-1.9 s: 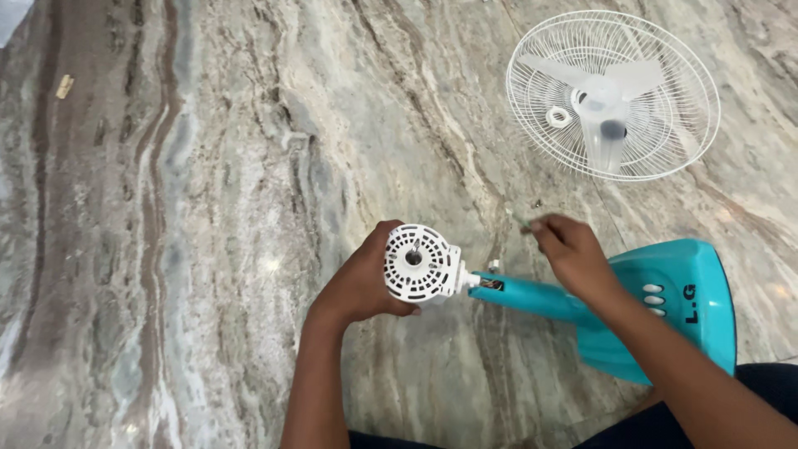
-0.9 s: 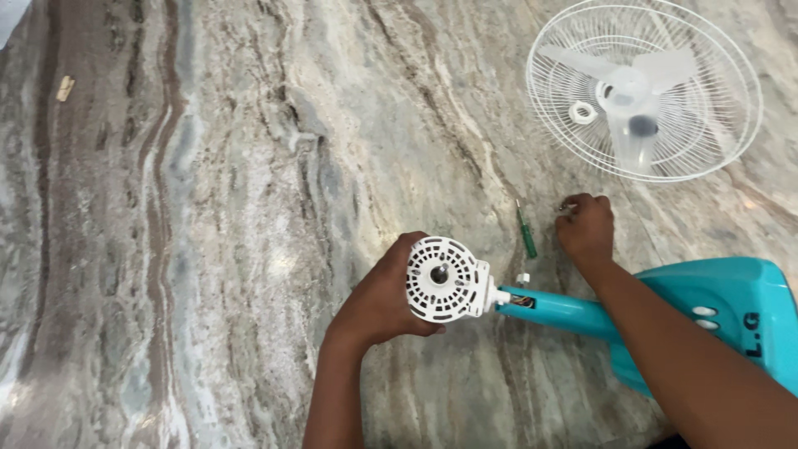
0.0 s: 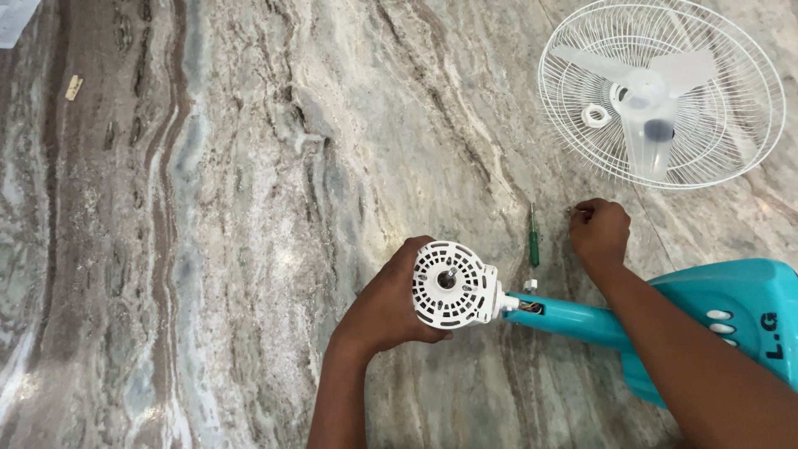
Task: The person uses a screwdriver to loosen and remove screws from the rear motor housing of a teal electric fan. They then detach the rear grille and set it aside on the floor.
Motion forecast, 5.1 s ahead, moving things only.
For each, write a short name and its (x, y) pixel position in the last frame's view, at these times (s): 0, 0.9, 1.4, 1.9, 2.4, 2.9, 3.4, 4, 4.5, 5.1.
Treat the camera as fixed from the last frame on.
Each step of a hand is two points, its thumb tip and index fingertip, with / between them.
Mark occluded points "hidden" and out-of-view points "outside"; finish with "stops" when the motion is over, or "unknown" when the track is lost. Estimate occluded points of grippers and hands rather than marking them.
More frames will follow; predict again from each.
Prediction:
small metal screw: hidden hidden (572, 210) (537, 204) (486, 280) (462, 285) stops
right hand: (577, 212)/(579, 211) (574, 214)/(576, 211) (580, 212)/(579, 213) (552, 193)/(547, 194) (489, 304)/(488, 289) (456, 317)/(453, 299) (449, 314)/(444, 300) (451, 316)/(445, 299) (447, 321)/(442, 308) (444, 318)/(443, 301)

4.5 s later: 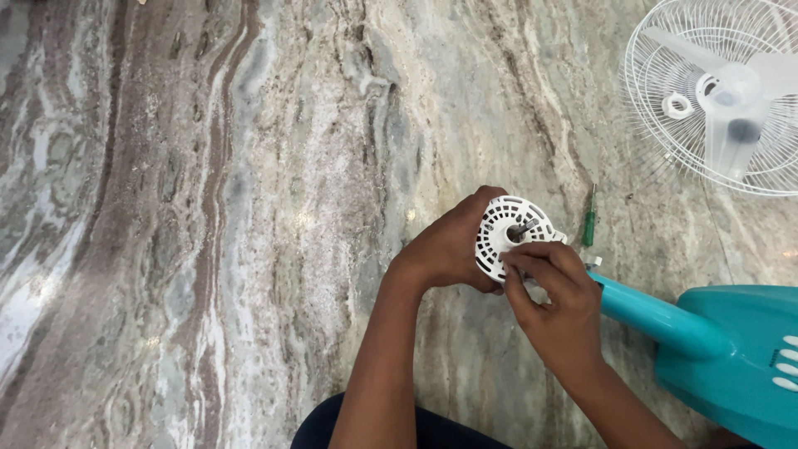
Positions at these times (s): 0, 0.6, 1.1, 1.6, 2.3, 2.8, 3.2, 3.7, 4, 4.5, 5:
teal fan body with white motor housing: (509, 233) (510, 231) (508, 229) (510, 229) (524, 237) (510, 224) (489, 197) (485, 171) (502, 176) (516, 183) (524, 188)
green-handled screwdriver: (590, 218) (590, 218) (590, 218) (590, 218) (590, 218) (619, 197) (738, 170) (658, 59) (551, 74) (609, 104) (576, 158)
small metal screw: (503, 259) (501, 258) (503, 251) (504, 252) (515, 222) stops
left hand: (502, 295)/(509, 199) (502, 293)/(510, 201) (499, 292)/(505, 196) (502, 290)/(508, 195) (505, 296)/(512, 192) (516, 277)/(489, 179) (501, 235)/(472, 162) (493, 209)/(465, 146) (510, 214)/(479, 148) (526, 223)/(488, 143) (536, 233)/(507, 142)
right hand: (510, 270)/(508, 255) (507, 266)/(509, 249) (511, 260)/(511, 245) (511, 264)/(509, 250) (608, 219)/(622, 220) (621, 202)/(627, 206) (739, 174)/(773, 176) (635, 73)/(648, 52) (550, 79)/(544, 77) (624, 101)/(607, 97) (573, 182)/(573, 158)

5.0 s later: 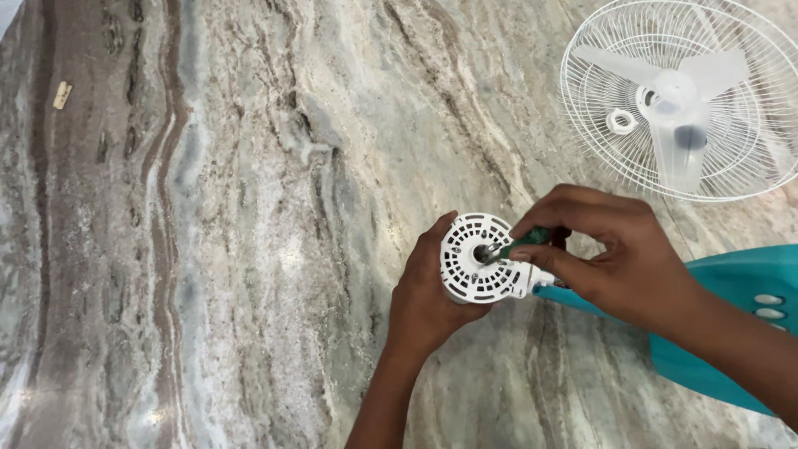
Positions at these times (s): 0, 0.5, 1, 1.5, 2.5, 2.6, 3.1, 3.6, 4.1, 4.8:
green-handled screwdriver: (520, 243) (524, 255) (518, 260) (516, 264) (509, 257) (508, 258) (504, 260) (509, 274) (496, 270) (499, 262)
right hand: (523, 264)/(518, 237) (528, 265)/(527, 240) (525, 268)/(521, 246) (521, 275)/(519, 250) (509, 264)/(514, 243) (510, 263)/(511, 244) (497, 273)/(503, 252) (485, 273)/(523, 265) (508, 267)/(499, 242) (522, 267)/(529, 248)

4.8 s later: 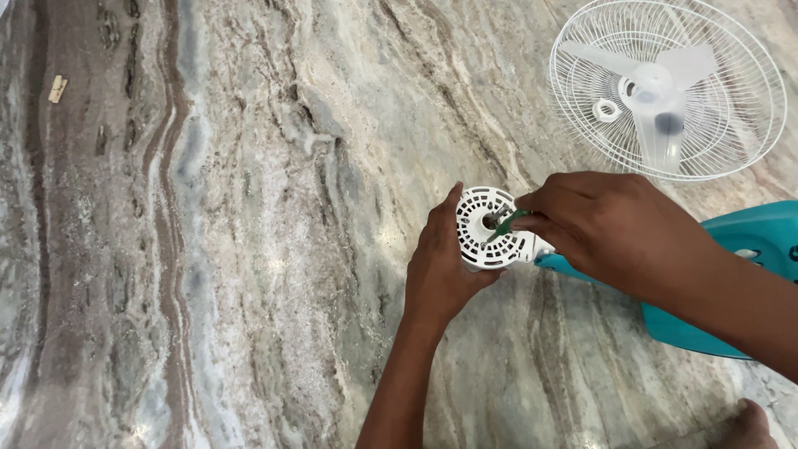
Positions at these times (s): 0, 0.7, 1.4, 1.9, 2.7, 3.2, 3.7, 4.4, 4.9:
left hand: (504, 271)/(456, 183) (514, 257)/(481, 192) (509, 237)/(512, 216) (513, 241)/(505, 216) (513, 231)/(518, 197) (529, 234)/(520, 174) (521, 231)/(528, 177) (516, 242)/(523, 185) (523, 238)/(526, 187)
right hand: (525, 231)/(531, 214) (500, 242)/(550, 232) (534, 239)/(525, 213) (518, 243)/(534, 215) (519, 238)/(549, 215) (535, 238)/(546, 217) (547, 245)/(542, 215) (549, 245)/(551, 222) (528, 243)/(551, 220)

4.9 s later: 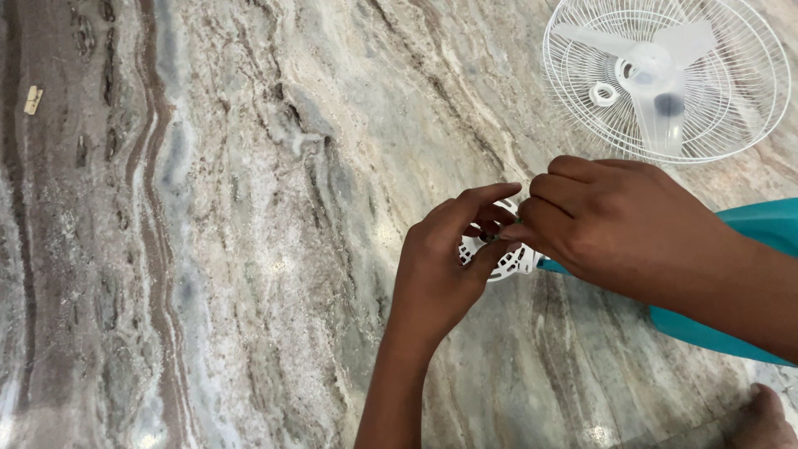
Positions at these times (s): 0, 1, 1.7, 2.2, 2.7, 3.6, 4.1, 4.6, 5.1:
teal fan body with white motor housing: (481, 244) (495, 249) (481, 229) (476, 226) (478, 229) (478, 232) stops
green-handled screwdriver: (503, 234) (503, 230) (498, 235) (491, 240) (491, 247) (488, 250) (486, 249) (493, 246) (495, 249)
left hand: (515, 241)/(516, 186) (498, 240)/(506, 189) (493, 284)/(448, 178) (493, 280)/(449, 177) (491, 285)/(451, 176) (494, 284)/(451, 179) (499, 280)/(446, 183) (508, 278)/(448, 187) (508, 281)/(446, 187)
right hand: (521, 245)/(544, 221) (555, 247)/(502, 217) (556, 240)/(509, 214) (510, 247)/(521, 224) (534, 259)/(501, 243) (511, 259)/(510, 250) (505, 258)/(514, 246) (547, 252)/(539, 243) (546, 250)/(525, 241)

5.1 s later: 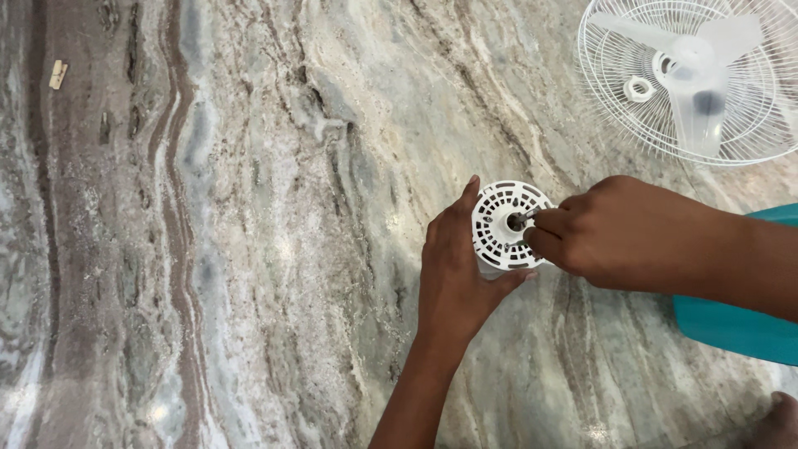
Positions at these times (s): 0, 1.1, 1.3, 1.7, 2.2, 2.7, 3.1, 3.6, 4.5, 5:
right hand: (575, 246)/(552, 236) (589, 242)/(567, 230) (593, 241)/(553, 227) (579, 234)/(546, 222) (572, 247)/(553, 235) (568, 250)/(545, 241) (568, 256)/(554, 231) (568, 261)/(553, 233) (586, 240)/(543, 224) (585, 243)/(536, 228)

